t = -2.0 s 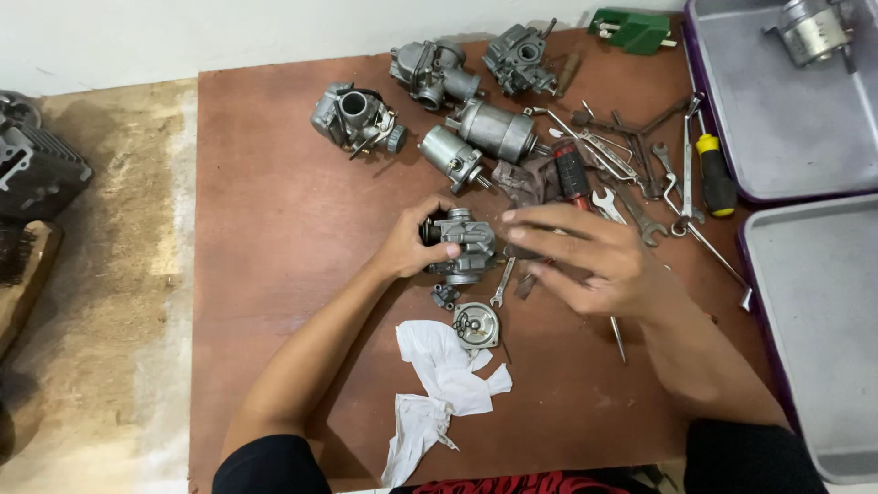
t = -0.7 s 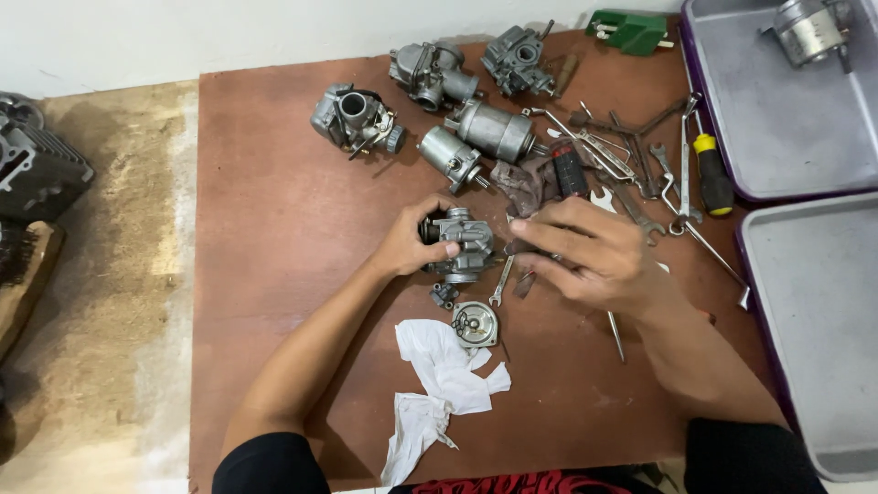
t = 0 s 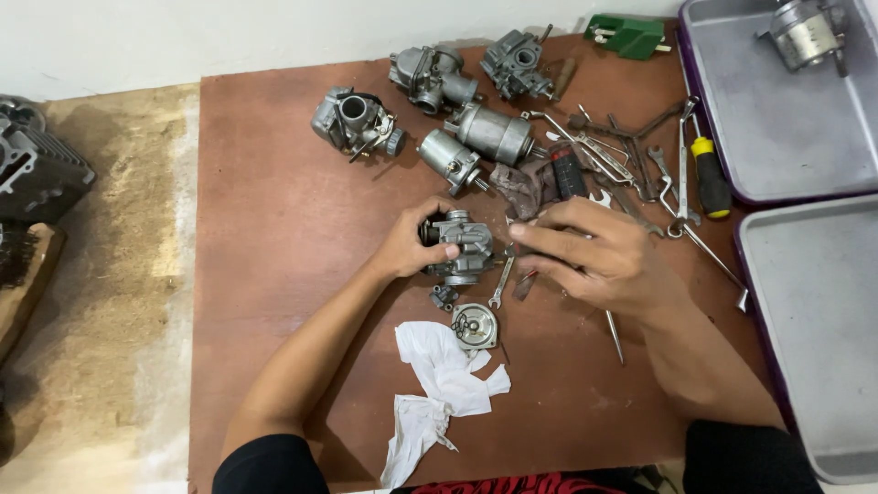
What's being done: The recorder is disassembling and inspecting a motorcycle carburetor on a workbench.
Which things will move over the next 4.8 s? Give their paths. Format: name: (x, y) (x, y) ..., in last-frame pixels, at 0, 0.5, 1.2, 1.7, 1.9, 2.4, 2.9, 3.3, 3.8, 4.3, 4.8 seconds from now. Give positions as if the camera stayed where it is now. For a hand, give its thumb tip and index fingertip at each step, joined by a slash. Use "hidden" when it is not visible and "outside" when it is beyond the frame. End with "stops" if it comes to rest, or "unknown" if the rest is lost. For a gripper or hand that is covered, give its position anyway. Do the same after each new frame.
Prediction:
gray metal carburetor body: (461, 248) (462, 249) (461, 250) (458, 254) (460, 252) (462, 250) (464, 247) (465, 242) (480, 239) (482, 233) (474, 234)
screwdriver with dark brown handle: (540, 252) (538, 261) (540, 264) (513, 219) (503, 217) (497, 211) (497, 212) (541, 204) (558, 225) (562, 239) (559, 237)
left hand: (461, 255)/(457, 219) (458, 255)/(457, 220) (459, 257)/(456, 222) (457, 276)/(459, 226) (457, 276)/(459, 227) (460, 272)/(462, 224) (467, 267)/(460, 223) (483, 272)/(452, 216) (492, 272)/(466, 228) (494, 270)/(473, 226) (486, 269)/(451, 241)
right hand: (526, 257)/(517, 230) (534, 271)/(514, 240) (535, 273)/(521, 245) (525, 231)/(525, 197) (509, 225)/(505, 199) (501, 220)/(482, 202) (504, 222)/(492, 198) (566, 215)/(584, 186) (584, 235)/(585, 212) (575, 262)/(575, 228) (543, 263)/(549, 228)

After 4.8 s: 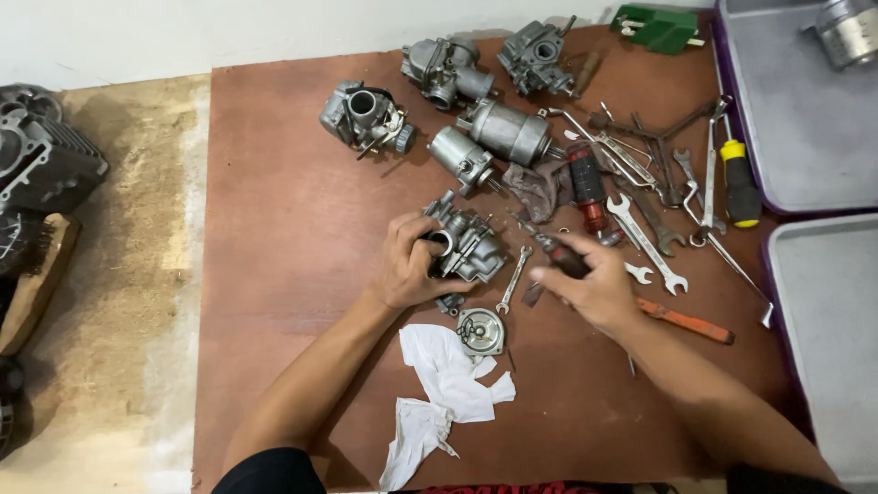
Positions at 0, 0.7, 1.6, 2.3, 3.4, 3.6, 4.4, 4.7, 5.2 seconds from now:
gray metal carburetor body: (465, 244) (459, 249) (430, 260) (436, 260) stops
screwdriver with dark brown handle: (554, 250) (510, 259) (476, 278) (482, 279) (525, 261) stops
left hand: (477, 281)/(441, 251) (469, 280)/(429, 254) (443, 285)/(408, 279) (450, 284)/(416, 265) (453, 281)/(438, 253) (451, 280)/(438, 253) (451, 281)/(436, 257) (455, 281)/(443, 242) (455, 283)/(443, 226)
right hand: (537, 277)/(545, 240) (478, 280)/(492, 253) (464, 286)/(465, 259) (474, 283)/(469, 257) (522, 267)/(519, 253) stops

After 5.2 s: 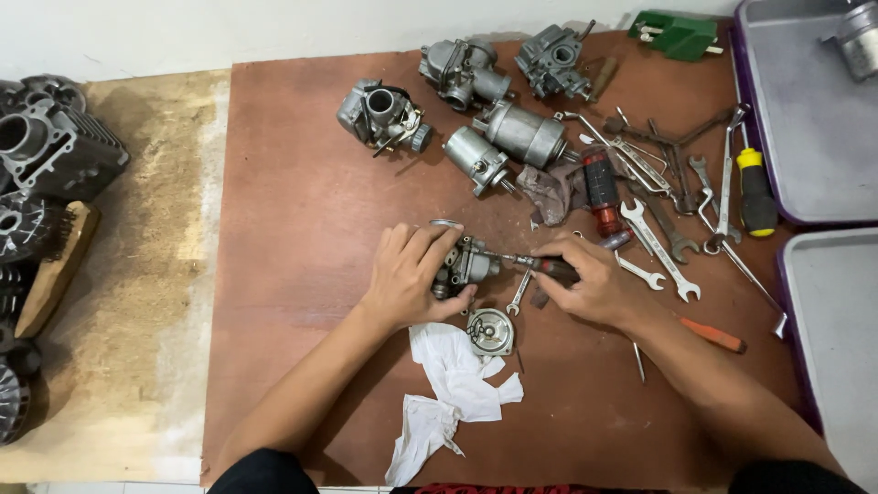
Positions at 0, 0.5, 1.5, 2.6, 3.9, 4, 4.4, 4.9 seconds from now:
right hand: (537, 272)/(535, 252) (529, 279)/(527, 258) (523, 292)/(523, 262) (532, 273)/(535, 257) (534, 278)/(538, 260) (533, 276)/(535, 256) (537, 279)/(536, 283) (534, 279)/(536, 264)

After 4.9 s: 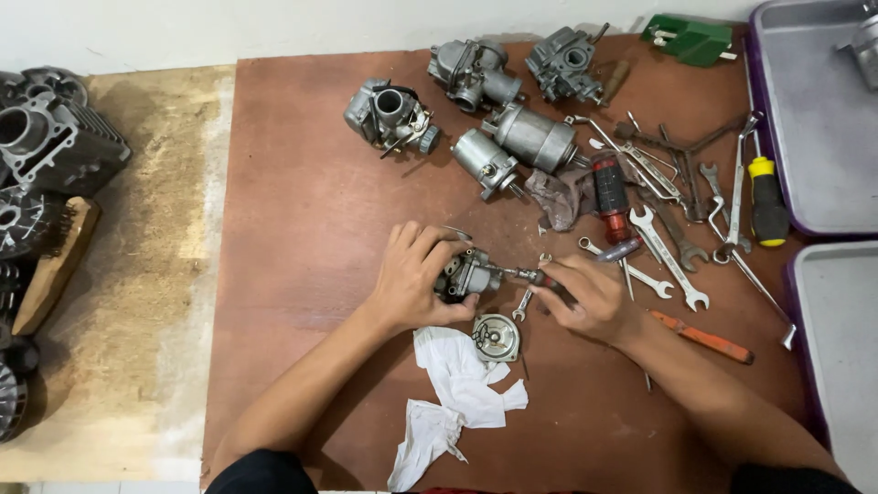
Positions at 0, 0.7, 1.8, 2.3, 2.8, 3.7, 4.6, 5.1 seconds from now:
right hand: (538, 281)/(541, 267) (535, 287)/(542, 274) (533, 284)/(532, 266) (526, 287)/(525, 270) (531, 295)/(528, 267) (530, 286)/(521, 280) (529, 288)/(520, 272) (523, 289)/(514, 277)

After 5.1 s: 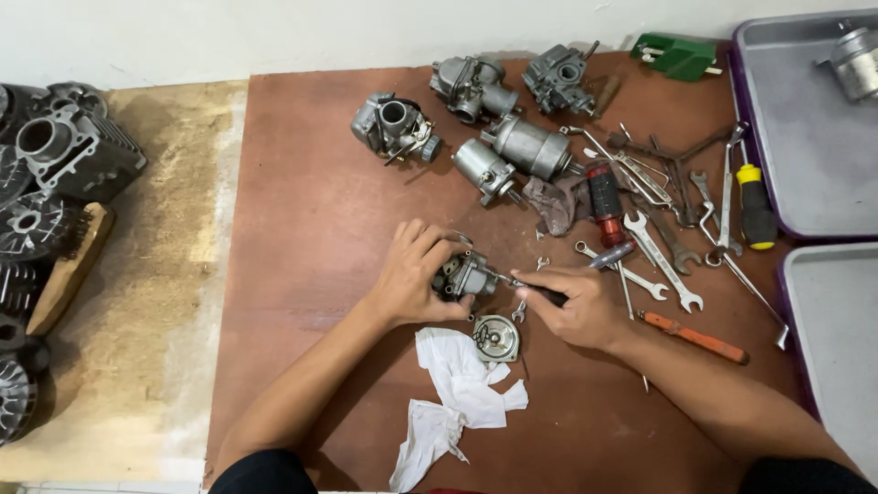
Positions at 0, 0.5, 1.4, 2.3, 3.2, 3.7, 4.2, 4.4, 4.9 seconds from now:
gray metal carburetor body: (460, 274) (458, 276) (461, 274) (457, 275) (449, 265) (432, 256) (429, 252) (428, 249) (437, 245)
screwdriver with dark brown handle: (530, 287) (527, 290) (525, 294) (527, 289) (506, 292) (487, 272) (455, 237) (447, 231) (459, 216)
left hand: (471, 295)/(468, 250) (468, 297)/(467, 253) (471, 297)/(471, 251) (468, 300)/(467, 253) (460, 292)/(456, 243) (399, 240)/(440, 216) (386, 227)/(441, 210) (390, 231)/(444, 202) (441, 278)/(434, 199)
right hand: (521, 290)/(512, 279) (524, 288)/(511, 276) (523, 293)/(517, 279) (515, 299)/(511, 284) (491, 311)/(492, 265) (464, 278)/(454, 247) (436, 258)/(450, 225) (432, 255)/(451, 221) (445, 233)/(473, 215)

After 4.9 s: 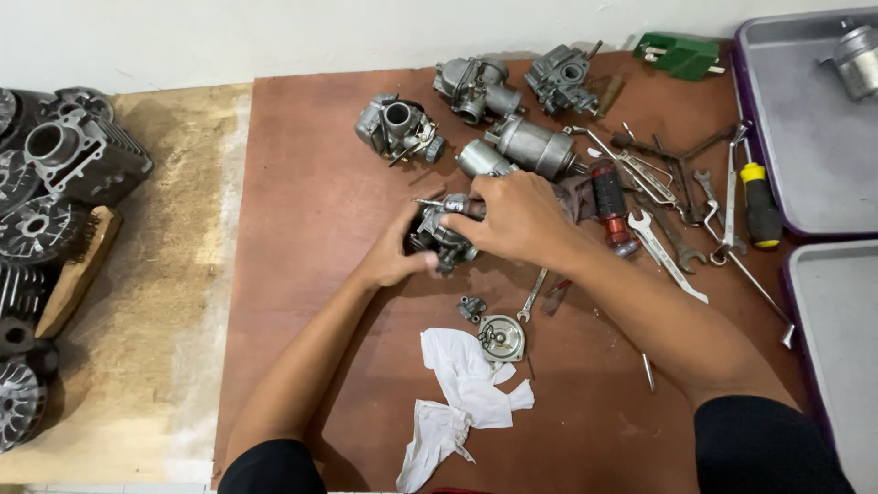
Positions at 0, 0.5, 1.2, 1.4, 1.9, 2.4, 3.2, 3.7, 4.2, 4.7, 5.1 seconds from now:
gray metal carburetor body: (443, 236) (444, 238) (467, 237) (470, 238) (479, 242) stops
screwdriver with dark brown handle: (465, 207) (470, 208) (524, 248) (522, 247) (549, 253) (551, 260) (552, 259) (545, 260) stops
left hand: (447, 268)/(440, 191) (458, 275)/(442, 202) (463, 264)/(453, 218) (461, 263)/(457, 224) (470, 266)/(478, 232) stops
right hand: (452, 224)/(479, 206) (452, 224)/(481, 210) (503, 258)/(509, 230) (510, 261)/(514, 234) (537, 262)/(537, 236) (540, 262)/(537, 252) (546, 262)/(539, 249) (536, 266)/(529, 248) (535, 270)/(530, 260) (533, 274)/(533, 255) (541, 272)/(523, 258)

